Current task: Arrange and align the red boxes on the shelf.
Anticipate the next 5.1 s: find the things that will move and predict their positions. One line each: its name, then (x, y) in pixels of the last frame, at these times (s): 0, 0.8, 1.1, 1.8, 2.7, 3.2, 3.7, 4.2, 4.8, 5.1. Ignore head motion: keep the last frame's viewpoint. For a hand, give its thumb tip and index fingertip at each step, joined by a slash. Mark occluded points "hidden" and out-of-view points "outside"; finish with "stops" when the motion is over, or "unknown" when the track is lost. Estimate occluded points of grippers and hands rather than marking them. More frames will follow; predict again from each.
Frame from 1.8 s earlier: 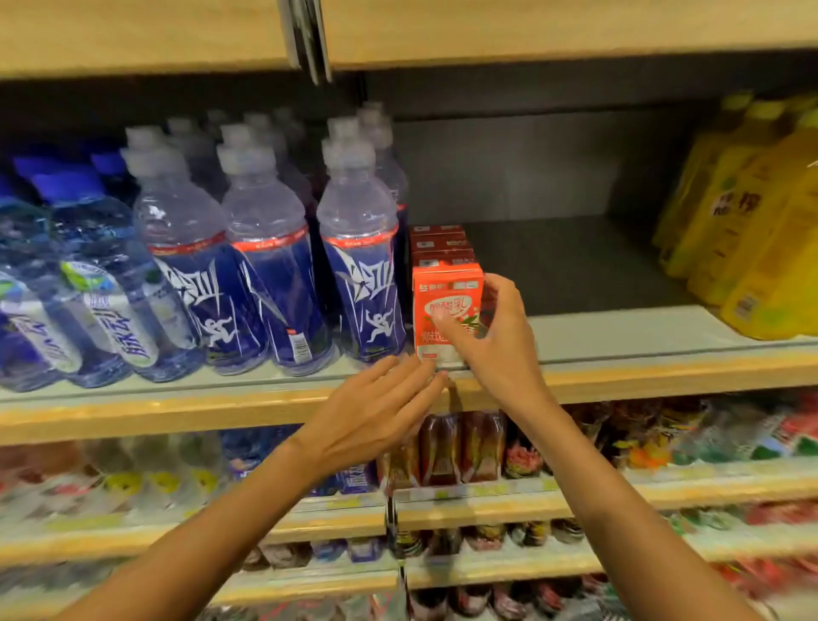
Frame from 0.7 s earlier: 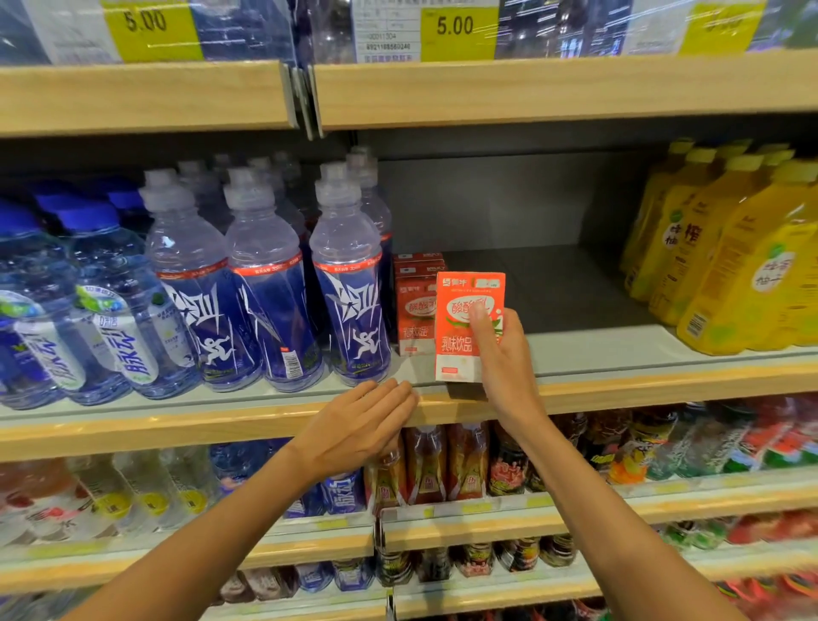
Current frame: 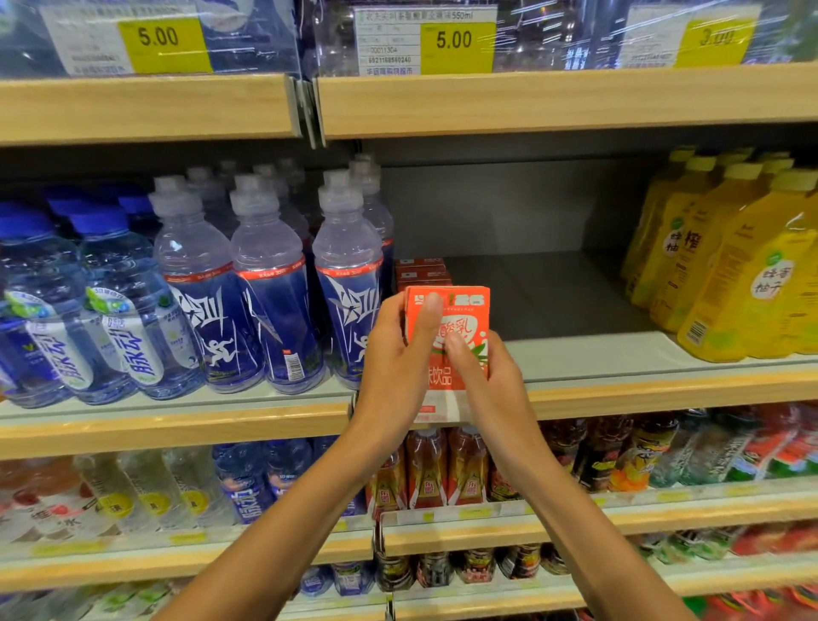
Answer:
red milk drink carton: (446, 352) (453, 328) (456, 329) (449, 330) (447, 318) (460, 320) (467, 315) (551, 310) (520, 299) (522, 298)
left hand: (437, 303)/(435, 285) (464, 285)/(453, 277) (480, 283)/(472, 285) (463, 277)/(449, 271) (473, 280)/(441, 264) (466, 278)/(463, 267) (467, 272)/(464, 261) (466, 406)/(462, 381) (448, 412)/(448, 387) (447, 414)/(449, 384)
right hand: (449, 341)/(440, 323) (482, 317)/(460, 311) (478, 326)/(432, 337) (449, 333)/(451, 315) (458, 328)/(453, 313) (482, 315)/(441, 312) (456, 331)/(461, 304) (538, 314)/(548, 295) (509, 311)/(522, 289) (528, 299)/(556, 282)

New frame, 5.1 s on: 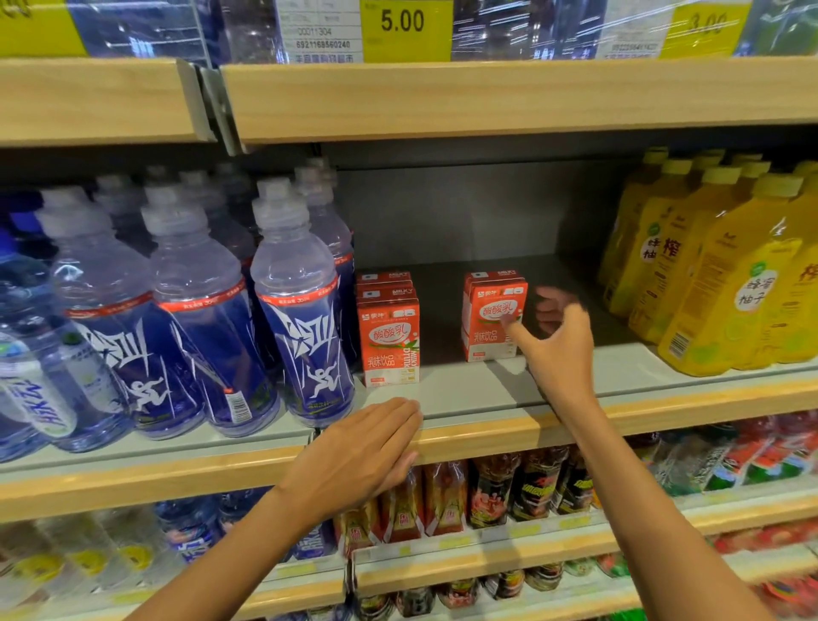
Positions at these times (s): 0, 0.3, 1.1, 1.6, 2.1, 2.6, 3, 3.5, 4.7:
red milk drink carton: (389, 337) (389, 337) (388, 343) (444, 348) (414, 396) (415, 371) (391, 370) (414, 365) (410, 363)
left hand: (418, 451)/(420, 414) (409, 445)/(405, 412) (399, 452)/(398, 417) (384, 362)/(385, 337) (422, 330)/(406, 313) (468, 338)/(392, 302) (394, 313)/(401, 306) (412, 312)/(406, 302) (441, 318)/(390, 294)
right hand: (503, 316)/(532, 295) (415, 339)/(438, 312) (378, 349)/(396, 331) (445, 329)/(436, 320) (403, 400)/(407, 363) (403, 398)/(428, 360) (422, 397)/(412, 351) (373, 405)/(431, 339) (406, 396)/(413, 345)

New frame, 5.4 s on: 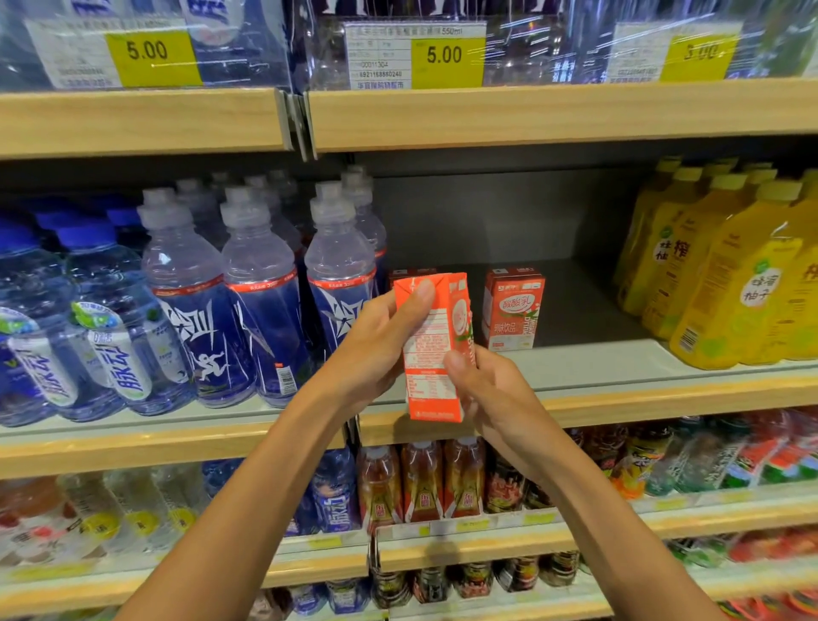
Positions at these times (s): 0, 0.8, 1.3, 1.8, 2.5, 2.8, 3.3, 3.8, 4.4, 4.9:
red milk drink carton: (436, 347) (477, 354) (538, 339) (526, 325) stops
red milk drink carton: (405, 274) (405, 274) (405, 274) (405, 274) (405, 274) (406, 301) (448, 325) hidden hidden hidden
left hand: (442, 287)/(452, 291) (473, 314)/(473, 302) (438, 423)/(431, 395) (437, 427)/(434, 393) (411, 430)/(417, 397) (413, 429)/(417, 396) (419, 419)/(417, 402) (457, 304)/(451, 305) (462, 317)/(436, 304) (453, 312)/(450, 311)
right hand: (434, 359)/(419, 347) (462, 365)/(467, 331) (518, 353)/(535, 327) (511, 338)/(538, 318) (407, 326)/(427, 313) (398, 315)/(419, 305) (445, 302)/(453, 301) (444, 352)/(438, 338) (428, 372)/(454, 346) (437, 393)/(440, 353)

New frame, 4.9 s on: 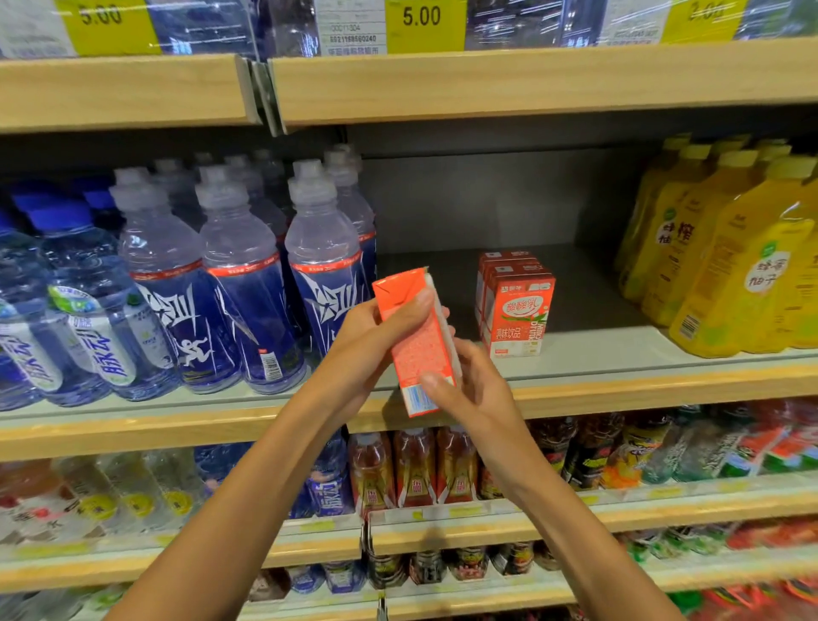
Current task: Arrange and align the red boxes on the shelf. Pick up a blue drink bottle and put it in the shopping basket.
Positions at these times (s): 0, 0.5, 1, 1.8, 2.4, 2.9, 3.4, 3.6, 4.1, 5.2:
red milk drink carton: (419, 342) (438, 338) (427, 345) (423, 343) (452, 333) (510, 344) (530, 333) (529, 330) (525, 327) (522, 326)
blue sports drink bottle with white cap: (327, 278) (327, 278) (327, 278) (327, 278) (327, 278) (327, 278) (327, 278) (327, 278) (327, 278) (350, 284)
left hand: (436, 297)/(436, 297) (453, 293)/(421, 287) (428, 296)/(424, 291) (455, 303)/(444, 293) (446, 301)/(453, 282) (474, 345)/(473, 314) (457, 403)/(448, 380) (457, 403)/(448, 380) (457, 400)/(454, 371) (316, 415)/(322, 391)
right hand: (417, 381)/(425, 340) (402, 378)/(461, 320) (427, 372)/(423, 343) (465, 335)/(429, 337) (445, 338)/(432, 324) (490, 353)/(498, 329) (517, 348)/(537, 325) (515, 345)/(536, 322) (511, 341)/(534, 315) (323, 334)/(353, 308)

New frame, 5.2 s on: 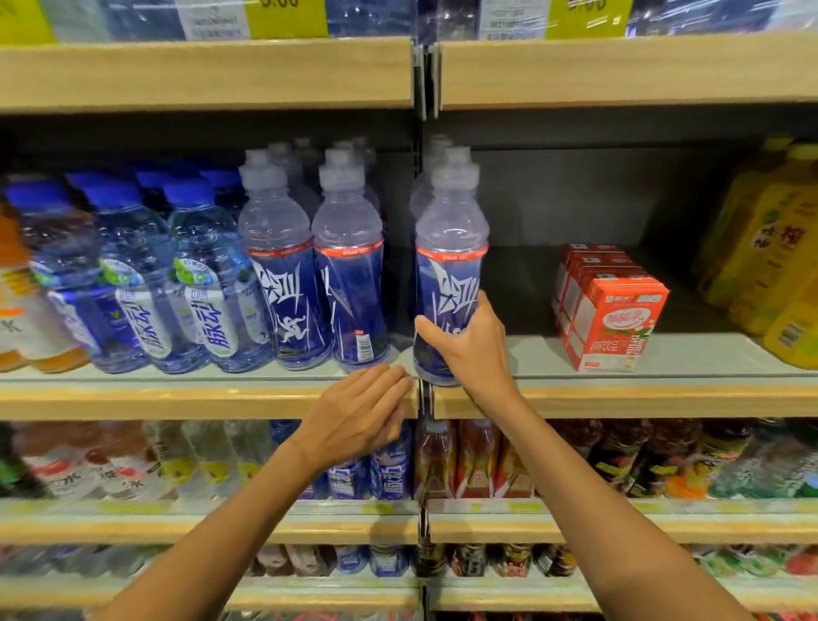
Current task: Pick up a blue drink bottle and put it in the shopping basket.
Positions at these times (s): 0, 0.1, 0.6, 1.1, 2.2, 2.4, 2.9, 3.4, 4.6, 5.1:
blue sports drink bottle with white cap: (450, 271) (463, 276) (477, 330) (468, 342) (613, 380) (804, 498) outside outside outside outside
left hand: (405, 399)/(406, 376) (407, 401)/(406, 380) (458, 236)/(466, 252) (494, 269)/(487, 258) (641, 327)/(593, 306) outside/(785, 434) outside outside outside outside
right hand: (416, 320)/(445, 297) (428, 327)/(456, 297) (438, 366)/(451, 344) (459, 388)/(451, 351) (567, 451)/(585, 397) (714, 544)/(748, 504) outside outside outside outside

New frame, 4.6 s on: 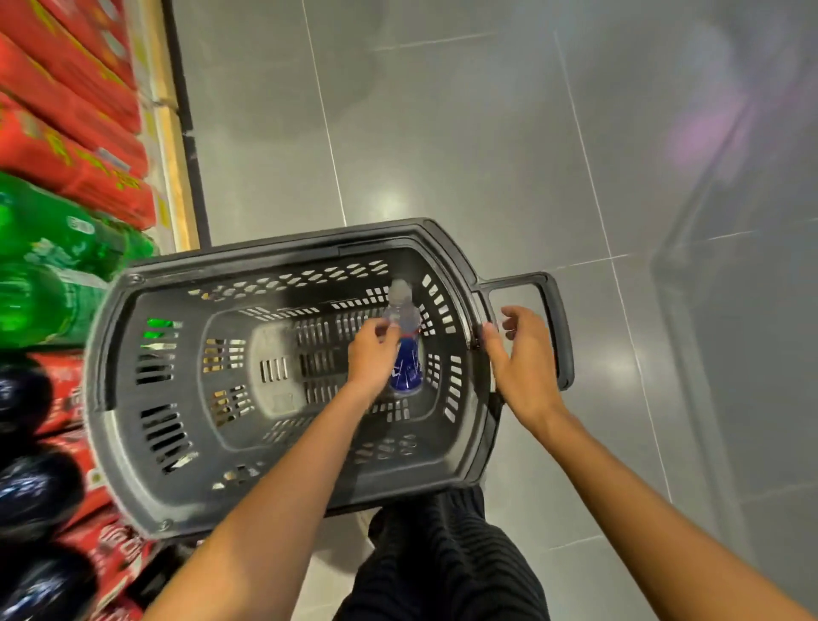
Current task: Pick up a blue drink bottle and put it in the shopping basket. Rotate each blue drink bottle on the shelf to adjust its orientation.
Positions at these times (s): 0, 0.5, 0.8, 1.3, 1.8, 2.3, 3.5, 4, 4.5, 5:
blue sports drink bottle with white cap: (403, 341) (384, 391) (384, 391) hidden hidden hidden hidden hidden hidden hidden
right hand: (486, 323)/(499, 307) outside unknown

